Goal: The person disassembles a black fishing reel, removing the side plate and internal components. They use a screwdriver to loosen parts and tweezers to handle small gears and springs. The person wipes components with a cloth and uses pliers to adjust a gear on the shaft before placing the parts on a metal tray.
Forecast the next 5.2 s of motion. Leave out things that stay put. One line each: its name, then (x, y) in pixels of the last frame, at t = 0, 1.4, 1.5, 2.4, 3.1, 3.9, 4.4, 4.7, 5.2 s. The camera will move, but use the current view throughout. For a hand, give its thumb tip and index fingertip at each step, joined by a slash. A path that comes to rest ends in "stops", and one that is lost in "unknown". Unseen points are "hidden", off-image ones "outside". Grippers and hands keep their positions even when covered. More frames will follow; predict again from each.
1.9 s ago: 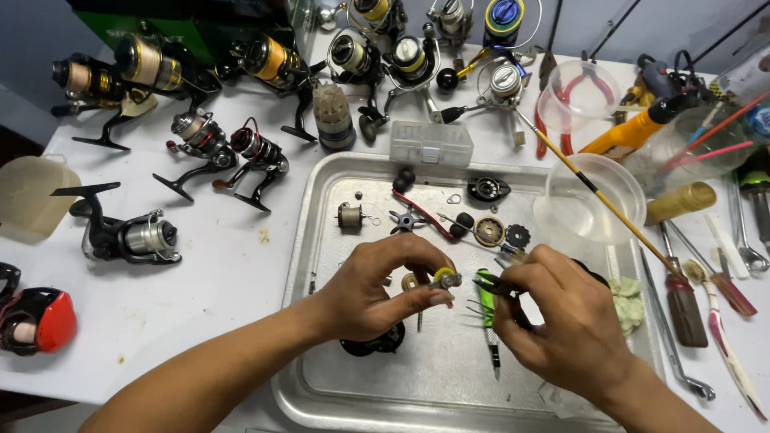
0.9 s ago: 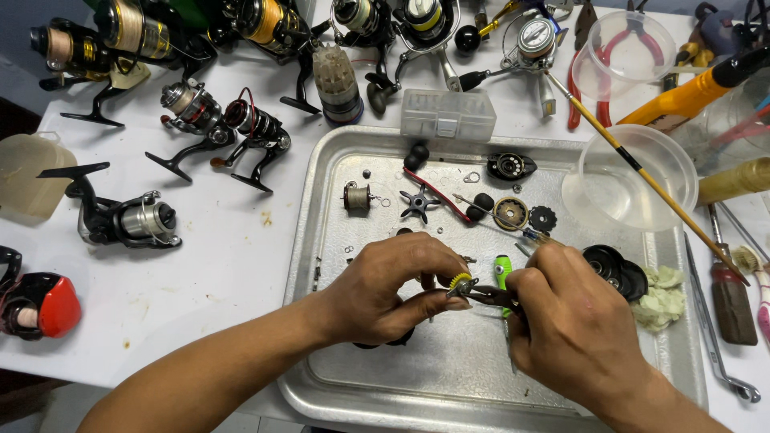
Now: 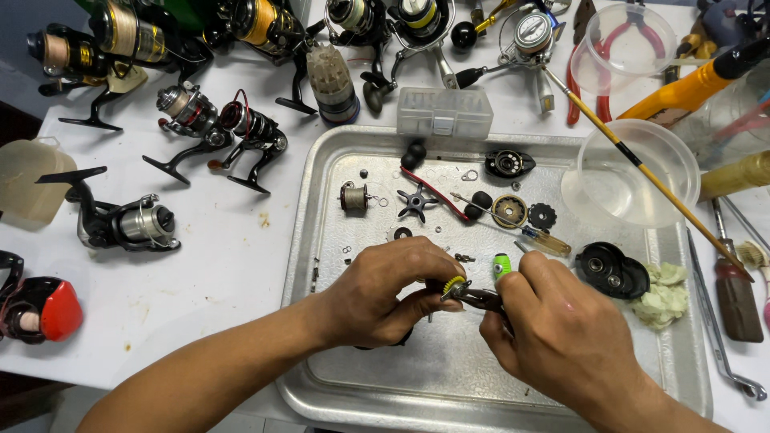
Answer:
left hand: (456, 305)/(457, 278) (453, 301)/(457, 281) (451, 300)/(458, 279) (455, 296)/(458, 274) (455, 300)/(459, 280) (458, 297)/(462, 272) (464, 295)/(472, 264) (464, 294)/(469, 266) (461, 291)/(465, 268)
right hand: (496, 305)/(517, 301) (498, 314)/(517, 307) (493, 315)/(516, 308) (495, 321)/(510, 306) (492, 325)/(508, 312) (493, 318)/(506, 305) (501, 313)/(517, 301) stops

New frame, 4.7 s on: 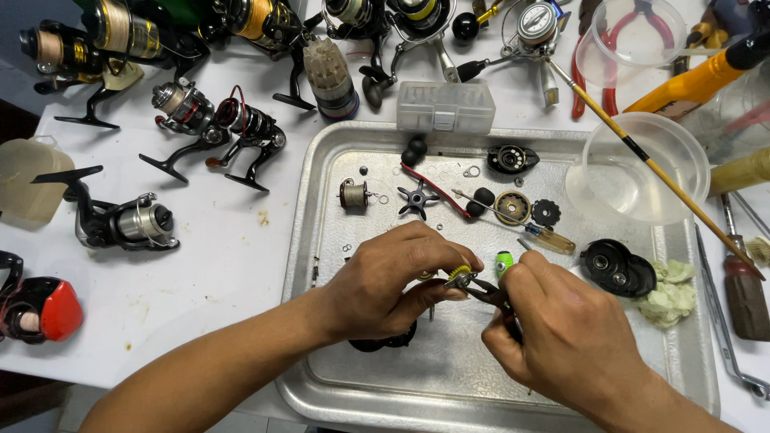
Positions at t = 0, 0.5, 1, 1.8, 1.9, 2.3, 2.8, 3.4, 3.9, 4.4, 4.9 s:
left hand: (463, 294)/(468, 265) (461, 290)/(465, 268) (458, 296)/(464, 271) (459, 300)/(465, 274) (459, 300)/(465, 274) (459, 297)/(467, 271) (453, 301)/(471, 272) (457, 301)/(460, 271) (457, 298)/(461, 278) (463, 305)/(464, 282) (458, 301)/(466, 275)
right hand: (504, 312)/(522, 304) (503, 313)/(521, 302) (503, 317)/(516, 307) (496, 322)/(514, 312) (497, 321)/(515, 312) (503, 311)/(519, 307) (500, 315)/(521, 310) (500, 319)/(520, 315) (495, 324)/(513, 312) (496, 325)/(513, 313) (496, 308)/(521, 308)

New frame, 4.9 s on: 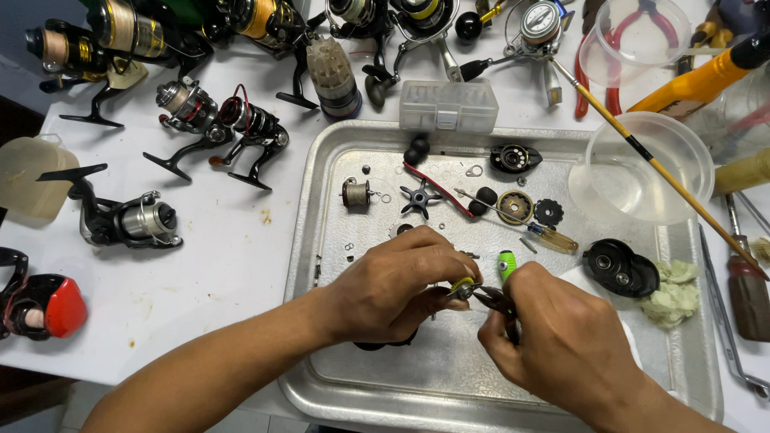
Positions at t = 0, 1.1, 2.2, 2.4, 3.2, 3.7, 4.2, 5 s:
metal shaft with yellow gear: (463, 289) (461, 287) (463, 287) (461, 287) (454, 282) (460, 290) (461, 292) (474, 302)
dark-handled needle-nose pliers: (504, 307) (507, 306) (509, 303) (509, 298) (494, 299) (490, 315) (490, 317) (505, 306)
left hand: (460, 300)/(469, 275) (459, 308)/(467, 271) (455, 301)/(485, 270) (452, 301)/(485, 272) (457, 299)/(456, 266) (462, 302)/(460, 275) (469, 302)/(463, 277) (472, 315)/(471, 289)
right hand: (498, 308)/(523, 308) (512, 321)/(524, 308) (515, 318)/(519, 300) (515, 314)/(518, 292) (488, 308)/(499, 287) (479, 318)/(499, 304) (476, 332)/(496, 302) (486, 313)/(489, 303)

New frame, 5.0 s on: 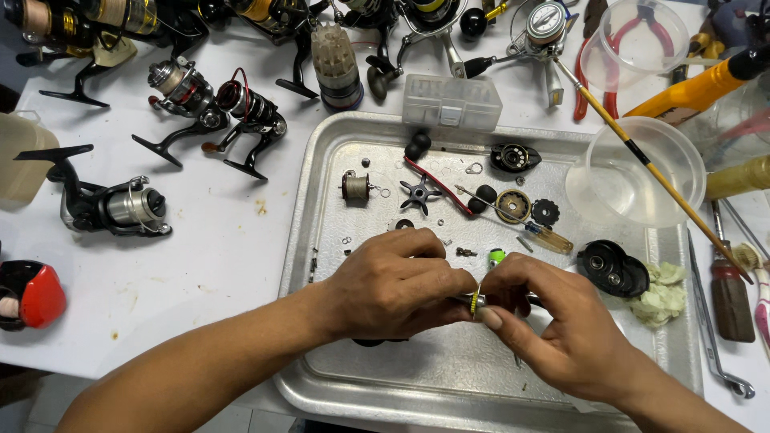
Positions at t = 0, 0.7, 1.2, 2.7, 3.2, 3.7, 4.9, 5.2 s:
metal shaft with yellow gear: (473, 301) (476, 300) (476, 299) (487, 300) (475, 284) (458, 259) (461, 273) (459, 273)
dark-handled needle-nose pliers: (517, 306) (517, 306) (517, 306) (517, 306) (517, 306) (483, 313) (513, 276) (513, 278)
left hand: (472, 313)/(470, 287) (466, 299)/(465, 288) (471, 308)/(464, 290) (468, 307)/(460, 285) (458, 286)/(469, 272) (448, 270)/(458, 251) (455, 270)/(460, 259) (452, 268)/(458, 261)
right hand: (484, 312)/(486, 302) (482, 308)/(487, 290) (484, 311)/(490, 290) (492, 314)/(504, 293) (495, 313)/(515, 281) (497, 340)/(505, 303) (516, 280)/(526, 247) (515, 279)/(518, 244)

